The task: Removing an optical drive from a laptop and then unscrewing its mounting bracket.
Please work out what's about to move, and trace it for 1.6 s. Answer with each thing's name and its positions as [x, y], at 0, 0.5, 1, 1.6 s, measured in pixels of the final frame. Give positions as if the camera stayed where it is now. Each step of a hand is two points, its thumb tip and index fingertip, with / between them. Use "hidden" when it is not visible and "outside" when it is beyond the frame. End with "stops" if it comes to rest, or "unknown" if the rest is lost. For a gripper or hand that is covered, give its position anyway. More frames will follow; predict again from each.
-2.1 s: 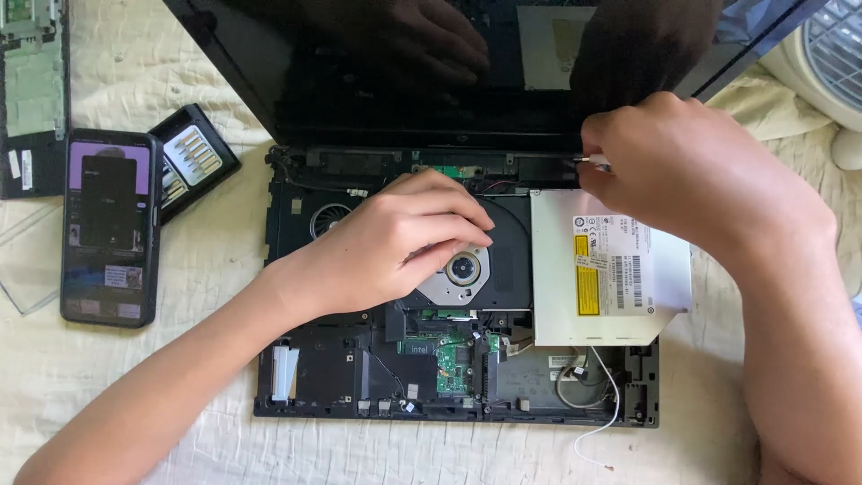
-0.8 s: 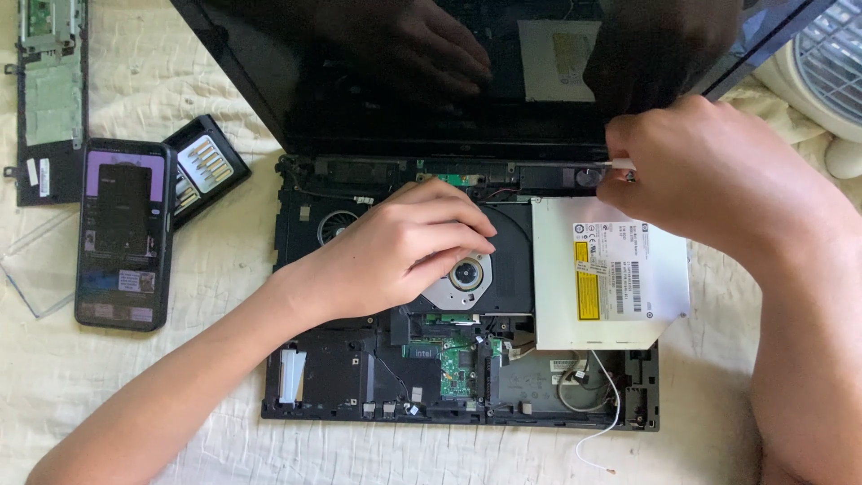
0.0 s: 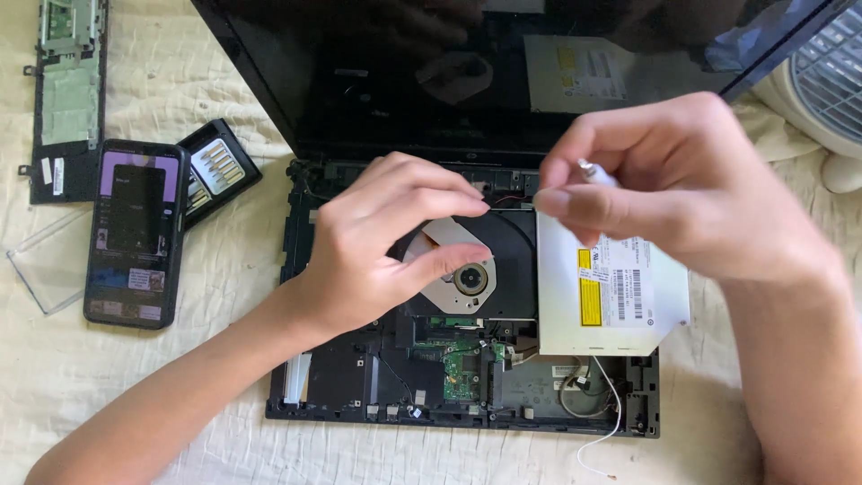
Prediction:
silver precision screwdriver: [599, 178] [529, 222] [548, 224] [507, 269]
left hand: [489, 255]/[477, 212] [480, 254]/[455, 234] [451, 203]/[450, 204] [466, 268]/[468, 253]
right hand: [555, 205]/[551, 211] [486, 244]/[486, 248] [502, 236]/[467, 217] [507, 288]/[468, 204]

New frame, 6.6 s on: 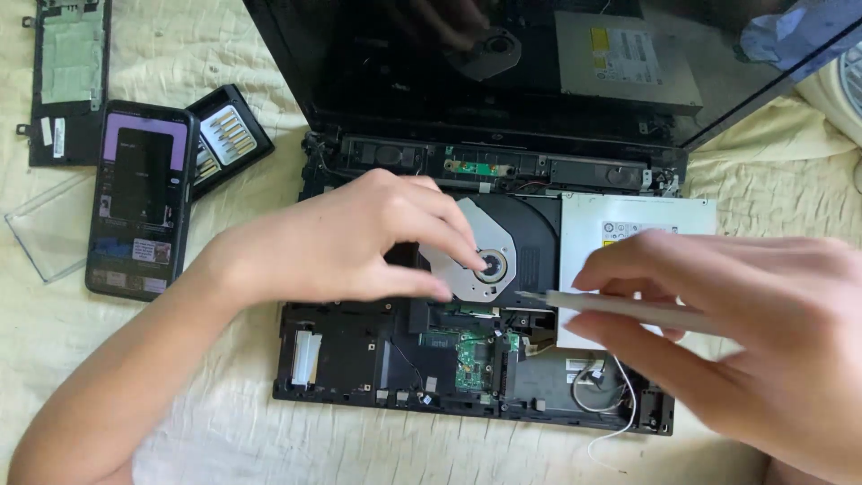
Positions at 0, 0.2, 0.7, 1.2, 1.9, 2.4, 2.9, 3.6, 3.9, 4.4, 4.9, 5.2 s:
silver optical drive with black tray: [559, 259] [558, 226] [560, 222] [560, 223] [559, 233] [560, 226] [558, 226] [560, 225] [558, 231] [567, 217] [572, 226] [566, 234]
silver precision screwdriver: [626, 310] [549, 307] [505, 293] [494, 290] [498, 291] [500, 291] [499, 290] hidden hidden hidden hidden hidden
left hand: [452, 291]/[483, 269] [442, 264]/[479, 259] [444, 284]/[467, 269] [445, 286]/[465, 274] [482, 311]/[495, 291] [488, 308]/[502, 297] [482, 306]/[504, 291] [478, 307]/[511, 282] [485, 305]/[501, 299] [484, 305]/[498, 298] [480, 304]/[512, 272] [478, 305]/[501, 307]
right hand: [579, 319]/[590, 309] [520, 323]/[535, 310] [495, 305]/[511, 295] [487, 296]/[503, 289] [457, 326]/[498, 297] [553, 320]/[524, 286] [482, 291]/[537, 301] [463, 303]/[526, 296] [549, 331]/[515, 284] [493, 309]/[509, 291] [484, 266]/[525, 288] [561, 339]/[531, 308]

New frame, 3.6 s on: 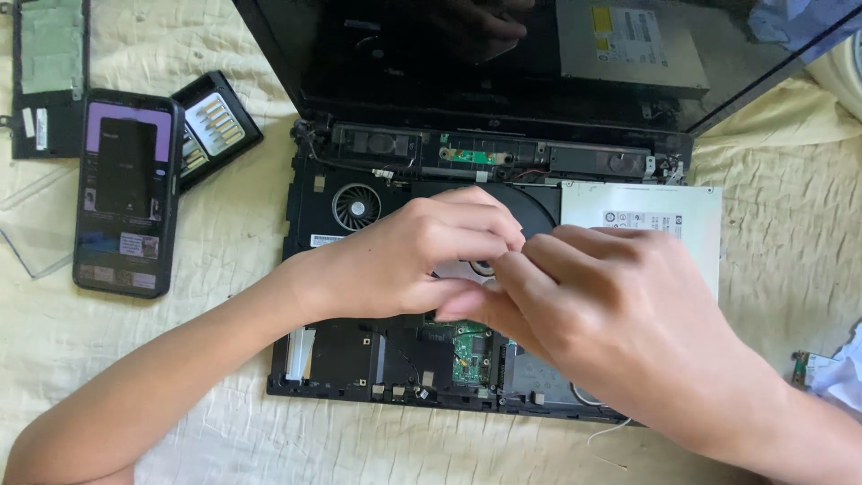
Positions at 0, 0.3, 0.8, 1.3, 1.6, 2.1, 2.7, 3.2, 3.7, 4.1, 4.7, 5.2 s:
silver optical drive with black tray: [563, 213] [561, 219] [571, 204] [575, 214] [570, 222] [573, 226] [569, 220] [569, 237] [565, 223] [564, 232] [560, 255] [560, 256]
left hand: [478, 299]/[512, 272] [485, 296]/[501, 290] [484, 297]/[498, 290] [480, 296]/[513, 262] [478, 297]/[502, 298] [484, 291]/[504, 268] [480, 307]/[502, 283] [476, 297]/[484, 288] [481, 305]/[495, 298] [476, 299]/[486, 290] [470, 298]/[497, 299] [468, 293]/[486, 294]
right hand: [462, 295]/[527, 287] [551, 323]/[516, 274] [493, 301]/[510, 282] [484, 256]/[527, 279] [564, 332]/[532, 299] [500, 268]/[539, 289] [524, 305]/[527, 281] [494, 261]/[537, 305] [550, 324]/[527, 297] [538, 311]/[521, 291] [538, 319]/[508, 292] [537, 311]/[517, 296]

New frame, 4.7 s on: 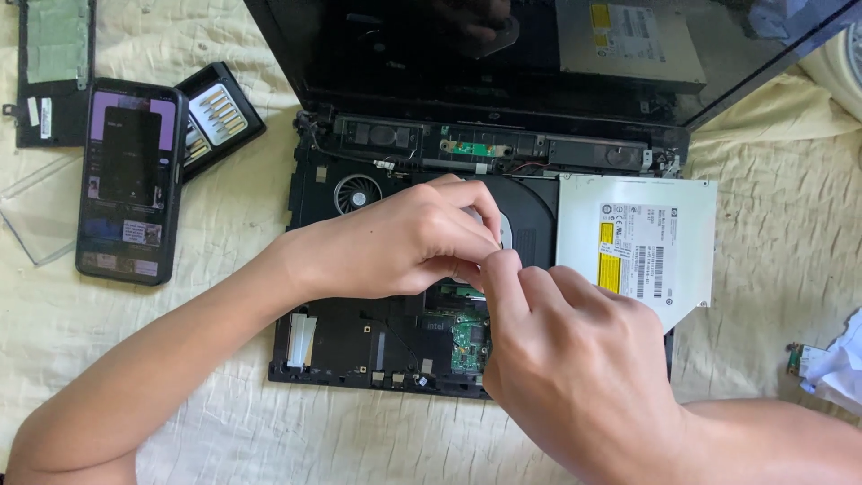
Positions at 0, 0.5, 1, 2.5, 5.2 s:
silver optical drive with black tray: [560, 242] [560, 244] [554, 225] [558, 237] [560, 237]
left hand: [472, 285]/[498, 285] [470, 280]/[487, 280] [478, 287]/[488, 271] [455, 264]/[487, 273] [447, 269]/[467, 145]
right hand: [539, 305]/[509, 278] [537, 297]/[518, 282] [537, 291]/[516, 260] [503, 264]/[536, 300] [770, 181]/[791, 182]

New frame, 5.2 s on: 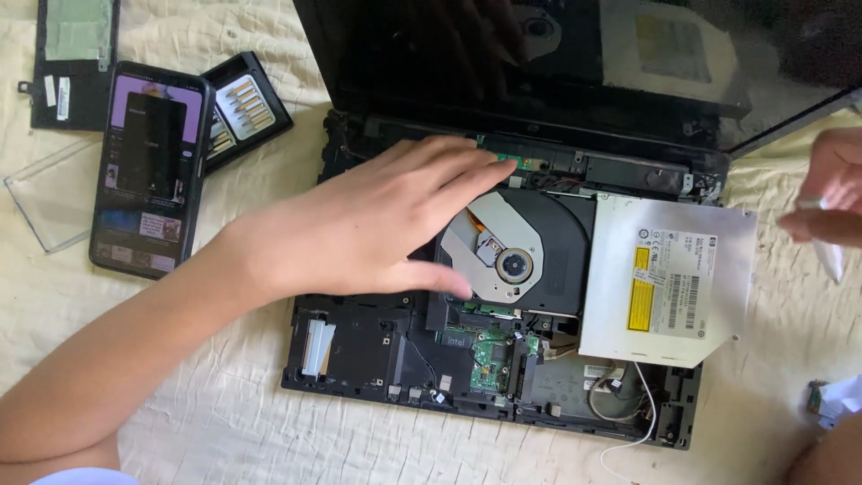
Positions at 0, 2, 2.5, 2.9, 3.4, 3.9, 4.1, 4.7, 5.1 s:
silver optical drive with black tray: [593, 269] [655, 245] [690, 138] [644, 181] [566, 201] [726, 91] [750, 78] [605, 150] [574, 162]
silver precision screwdriver: [824, 242] hidden hidden hidden hidden outside outside outside outside
left hand: [467, 291]/[500, 164] [339, 112]/[348, 38] [333, 82]/[288, 45] [394, 121]/[361, 73] [285, 290]/[226, 274] [319, 293]/[287, 348] [328, 269]/[303, 331] [364, 247]/[408, 274] [351, 221]/[412, 275]

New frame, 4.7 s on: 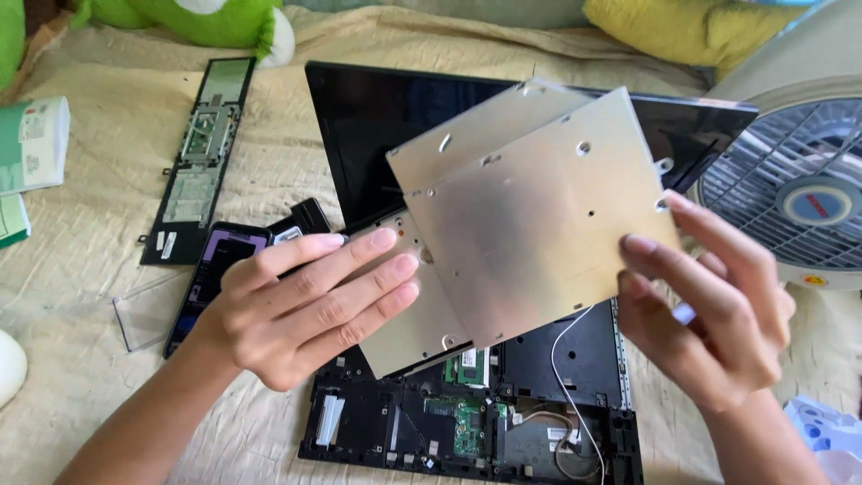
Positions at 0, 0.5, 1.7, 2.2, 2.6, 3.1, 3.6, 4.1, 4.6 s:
silver optical drive with black tray: [501, 232] [488, 236] [496, 248] [514, 242] [490, 289] [512, 382] [512, 368] [531, 352] [550, 350]
silver precision screwdriver: [684, 313] [662, 336] [790, 294] [750, 358] [619, 382] [640, 428] [631, 397] [679, 369] [691, 355]
left hand: [394, 281]/[416, 293] [386, 272]/[417, 294] [391, 289]/[364, 162] [410, 246]/[415, 171] [401, 270]/[422, 235] [443, 337]/[461, 309] [450, 331]/[463, 313] [400, 306]/[409, 286] [429, 341]/[430, 306]
right hand: [633, 255]/[635, 289] [607, 274]/[612, 315] [630, 279]/[631, 294] [613, 316]/[616, 329] [586, 359]/[588, 334] [601, 391]/[620, 357] [600, 364]/[599, 347] [641, 339]/[636, 324] [657, 340]/[668, 318]

